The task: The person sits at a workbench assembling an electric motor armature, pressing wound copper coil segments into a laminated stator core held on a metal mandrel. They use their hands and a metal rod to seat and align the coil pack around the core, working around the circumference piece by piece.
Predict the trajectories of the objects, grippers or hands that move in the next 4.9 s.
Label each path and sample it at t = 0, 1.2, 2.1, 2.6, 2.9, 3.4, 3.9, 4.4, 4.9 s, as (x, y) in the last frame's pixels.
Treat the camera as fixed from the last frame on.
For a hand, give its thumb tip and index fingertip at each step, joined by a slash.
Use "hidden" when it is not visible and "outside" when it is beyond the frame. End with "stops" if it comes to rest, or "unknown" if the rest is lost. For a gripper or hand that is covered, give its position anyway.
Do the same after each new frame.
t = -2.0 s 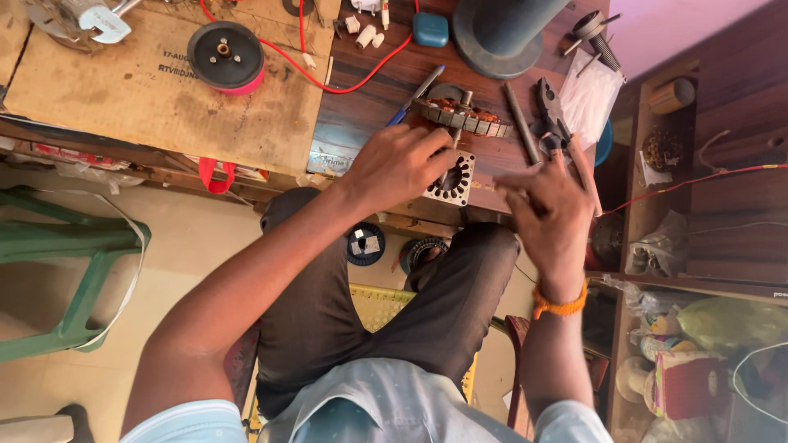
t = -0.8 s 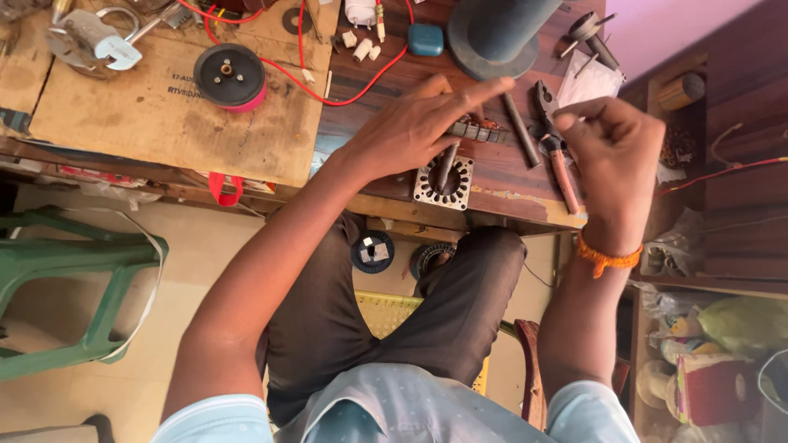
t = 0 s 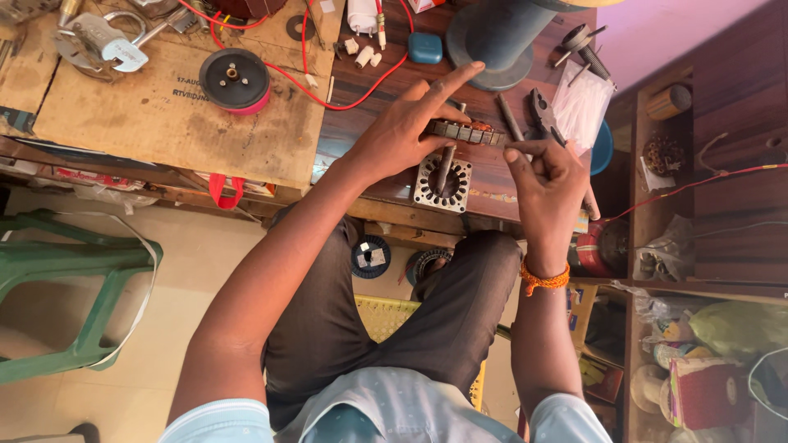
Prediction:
left hand: (455, 147)/(473, 62) (445, 175)/(463, 169) (458, 147)/(453, 148) (460, 151)/(494, 79) (464, 152)/(491, 70) (448, 162)/(466, 154) (450, 171)/(443, 164) (457, 153)/(456, 157) (456, 148)/(501, 91)
right hand: (510, 151)/(513, 152) (466, 219)/(470, 209) (495, 84)/(497, 78) (542, 128)/(545, 125) (495, 167)/(500, 162) (465, 209)/(469, 202) (488, 153)/(495, 144) (501, 86)/(502, 80) (559, 107)/(558, 108)

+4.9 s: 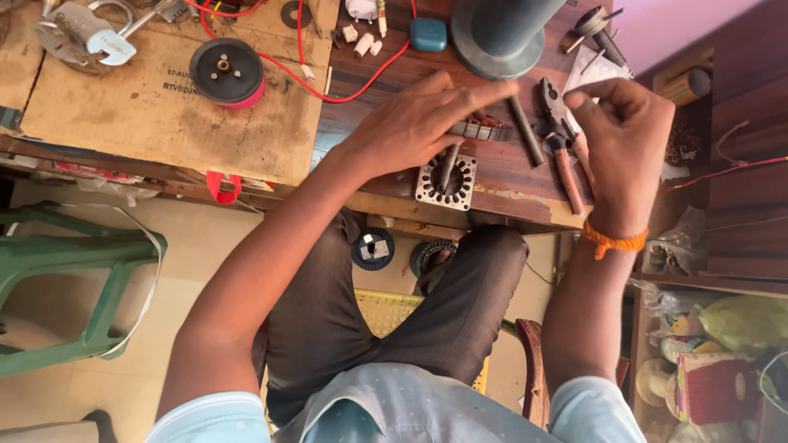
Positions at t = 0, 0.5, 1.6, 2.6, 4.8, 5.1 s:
left hand: (460, 142)/(508, 83) (463, 142)/(495, 103) (450, 151)/(439, 144) (457, 143)/(492, 79) (266, 255)/(211, 243) (254, 266)/(204, 253)
right hand: (570, 100)/(569, 101) (462, 196)/(462, 186) (482, 100)/(484, 90) (517, 166)/(522, 160) unknown

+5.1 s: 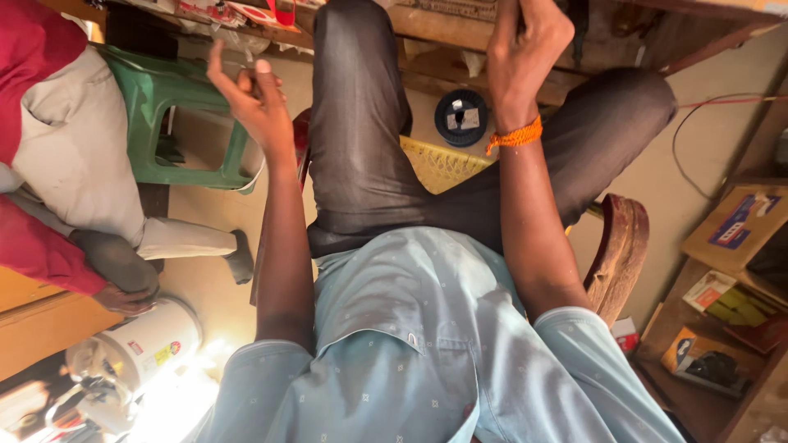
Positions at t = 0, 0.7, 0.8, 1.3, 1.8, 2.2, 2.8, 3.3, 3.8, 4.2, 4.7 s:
left hand: (258, 39)/(206, 14) outside outside (347, 13)/(349, 5) outside outside outside outside outside outside outside

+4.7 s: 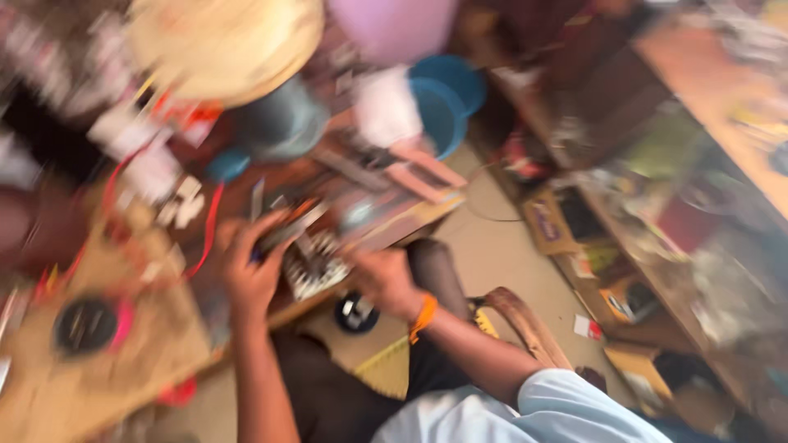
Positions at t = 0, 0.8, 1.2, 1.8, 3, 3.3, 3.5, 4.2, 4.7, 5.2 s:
round copper-wound motor armature on a shaft: (291, 229) (289, 220) (289, 220) (289, 220) (294, 208) (298, 207) (296, 208) (294, 210) (294, 213) (303, 214)
left hand: (291, 236)/(277, 216) (196, 252)/(159, 228) (249, 255)/(249, 244) (327, 257)/(327, 244) (309, 233)/(297, 228) (307, 222)/(266, 182) (308, 226)/(252, 178) (304, 228)/(294, 200) (302, 237)/(283, 200) (297, 237)/(288, 206)
right hand: (354, 269)/(340, 253) (349, 270)/(330, 253) (347, 270)/(332, 251) (364, 283)/(353, 274) (306, 149)/(309, 139) (329, 144)/(336, 143) (334, 194)/(340, 190) (344, 226)/(349, 224) (347, 254)/(342, 248) (352, 264)/(346, 257)

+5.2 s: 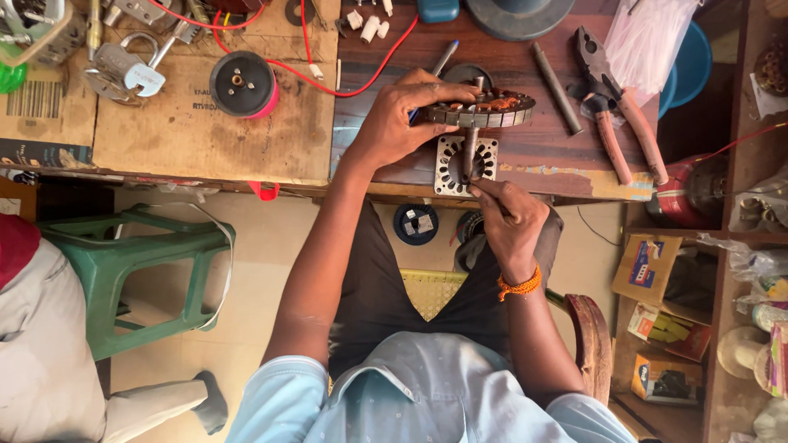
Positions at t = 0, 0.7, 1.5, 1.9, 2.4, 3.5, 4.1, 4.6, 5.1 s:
left hand: (452, 131)/(471, 93) (458, 181)/(490, 167) (471, 141)/(474, 132) (470, 138)/(473, 129) (487, 142)/(498, 99) (477, 159)/(475, 152) (474, 143)/(462, 141) (485, 132)/(492, 74) (476, 134)/(503, 84)
right hand: (479, 191)/(479, 181) (497, 213)/(497, 198) (487, 94)/(492, 84) (486, 78)/(496, 74) (554, 34)/(562, 30) (518, 190)/(517, 170) (500, 79)/(503, 69) (550, 87)/(559, 87) (501, 161)/(497, 154)

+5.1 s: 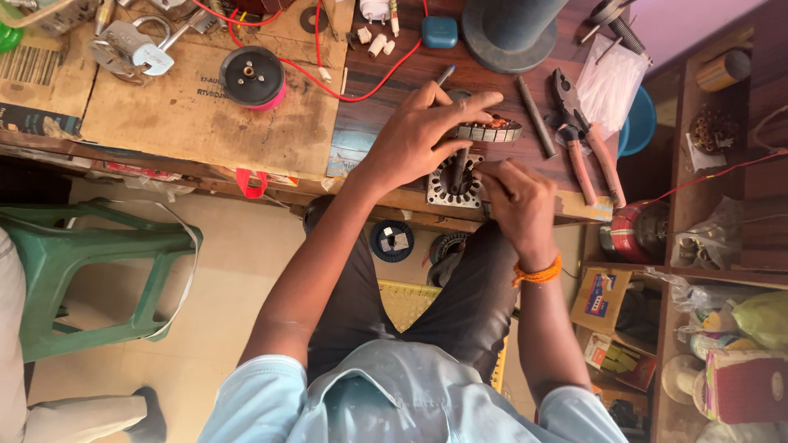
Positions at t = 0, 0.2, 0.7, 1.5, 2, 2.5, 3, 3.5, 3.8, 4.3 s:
left hand: (465, 146)/(494, 101) (471, 156)/(496, 150) (467, 161)/(459, 160) (478, 145)/(496, 98) (466, 144)/(495, 106) (467, 174)/(462, 166) (470, 157)/(456, 155) (477, 162)/(463, 162) (473, 159)/(465, 155) (474, 148)/(492, 85)
right hand: (485, 173)/(483, 166) (482, 185)/(482, 176) (485, 137)/(492, 130) (536, 95)/(540, 93) (479, 176)/(481, 170) (491, 190)/(495, 176) (481, 114)/(485, 102) (486, 97)/(489, 95) (504, 79)/(511, 74) (515, 151)/(521, 143)

